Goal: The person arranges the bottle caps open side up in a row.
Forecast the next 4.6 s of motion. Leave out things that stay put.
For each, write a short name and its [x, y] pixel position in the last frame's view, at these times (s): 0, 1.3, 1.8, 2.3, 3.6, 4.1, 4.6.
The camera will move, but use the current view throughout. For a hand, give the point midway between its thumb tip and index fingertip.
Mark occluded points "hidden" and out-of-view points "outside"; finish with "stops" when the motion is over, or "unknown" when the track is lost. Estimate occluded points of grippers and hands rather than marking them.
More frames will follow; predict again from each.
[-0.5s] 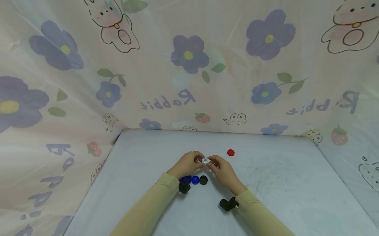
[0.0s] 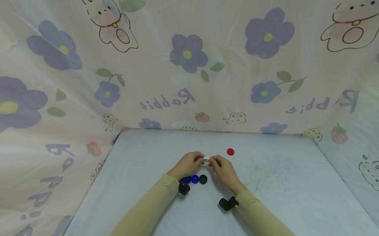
white bottle cap: [206, 160] [206, 161] [208, 162] [210, 168] [211, 179] stops
left hand: [207, 161] [206, 160] [208, 165] [211, 172] [211, 183] [212, 181] [222, 157]
right hand: [211, 161] [209, 163] [211, 164] [212, 172] [215, 182] [218, 179] [232, 157]

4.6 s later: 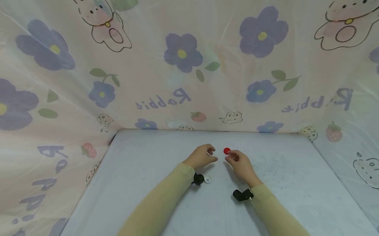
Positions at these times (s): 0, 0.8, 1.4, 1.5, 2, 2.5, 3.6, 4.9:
red bottle cap: [227, 151] [227, 151] [223, 156] [223, 156] [218, 154] [207, 162] [208, 161] [212, 163]
left hand: [218, 156] [226, 157] [223, 160] [223, 160] [218, 157] [209, 164] stops
right hand: [229, 156] [230, 154] [227, 158] [227, 159] [221, 157] [211, 164] [212, 163] [217, 166]

